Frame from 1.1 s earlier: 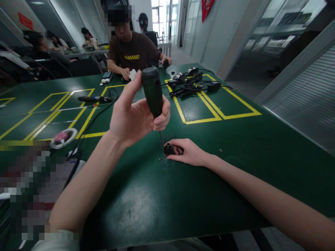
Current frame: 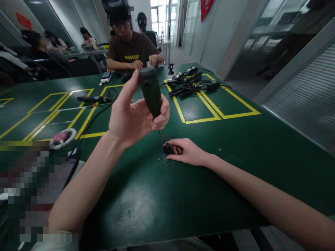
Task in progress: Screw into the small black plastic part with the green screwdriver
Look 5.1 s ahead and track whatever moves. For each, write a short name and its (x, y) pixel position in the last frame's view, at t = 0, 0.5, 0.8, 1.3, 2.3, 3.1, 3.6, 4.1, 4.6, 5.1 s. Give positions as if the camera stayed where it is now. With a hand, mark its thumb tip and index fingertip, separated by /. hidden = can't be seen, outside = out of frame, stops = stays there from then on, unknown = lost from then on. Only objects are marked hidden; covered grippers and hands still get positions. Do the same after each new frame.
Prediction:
left hand: (136, 54)/(163, 116) (141, 59)/(175, 107) (145, 64)/(167, 118) (152, 66)/(169, 109) (145, 61)/(165, 115) (140, 57)/(165, 116) (144, 62)/(162, 106) (139, 56)/(164, 113) (137, 56)/(174, 111) (140, 56)/(166, 112)

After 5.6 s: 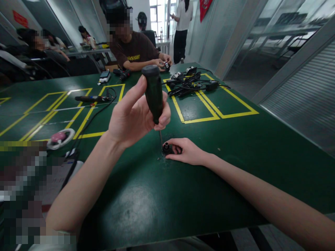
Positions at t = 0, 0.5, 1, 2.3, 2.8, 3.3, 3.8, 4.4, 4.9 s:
left hand: (150, 66)/(166, 107) (138, 67)/(166, 112) (142, 60)/(174, 107) (144, 61)/(163, 107) (135, 54)/(164, 113) (141, 59)/(165, 107) (136, 56)/(163, 114) (134, 58)/(172, 108) (131, 58)/(165, 108)

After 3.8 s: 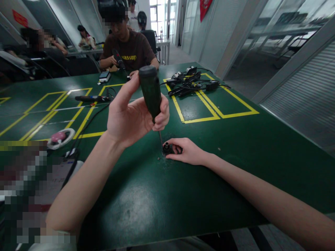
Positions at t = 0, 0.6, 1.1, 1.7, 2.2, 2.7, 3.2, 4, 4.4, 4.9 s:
left hand: (136, 55)/(163, 113) (134, 58)/(172, 108) (131, 58)/(165, 107) (138, 71)/(163, 105) (141, 73)/(162, 110) (145, 71)/(173, 108) (146, 70)/(168, 113) (140, 71)/(164, 113) (142, 71)/(166, 110) (135, 73)/(175, 110)

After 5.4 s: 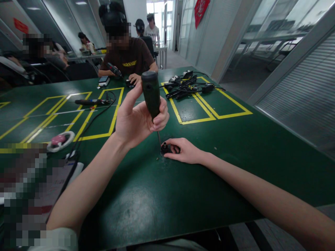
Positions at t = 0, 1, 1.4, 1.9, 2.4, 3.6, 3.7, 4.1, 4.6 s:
left hand: (134, 81)/(162, 113) (135, 78)/(163, 112) (134, 78)/(166, 111) (135, 79)/(162, 113) (138, 73)/(161, 111) (141, 74)/(168, 114) (145, 72)/(169, 118) (143, 70)/(162, 118) (141, 75)/(159, 122)

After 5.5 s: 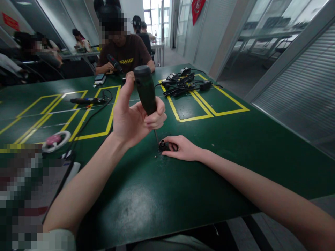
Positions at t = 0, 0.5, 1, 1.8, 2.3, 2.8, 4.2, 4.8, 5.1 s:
left hand: (126, 68)/(158, 117) (129, 69)/(151, 115) (141, 69)/(153, 123) (114, 73)/(143, 119) (133, 63)/(151, 120) (121, 59)/(156, 123) (134, 63)/(155, 119) (128, 65)/(152, 121) (129, 62)/(153, 116)

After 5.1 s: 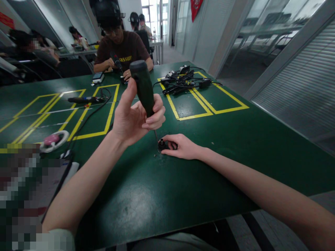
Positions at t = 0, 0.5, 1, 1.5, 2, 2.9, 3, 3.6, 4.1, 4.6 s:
green-handled screwdriver: (148, 100) (149, 101) (138, 101) (141, 102) (142, 100) (151, 100) (151, 100) (148, 100) (152, 100) (154, 102)
left hand: (125, 58)/(152, 114) (129, 69)/(166, 109) (155, 88)/(145, 107) (166, 88)/(158, 102) (166, 99)/(127, 48) (163, 104)/(144, 63) (160, 102)/(146, 59) (164, 103)/(151, 58) (150, 100)/(167, 60) (142, 103)/(156, 61)

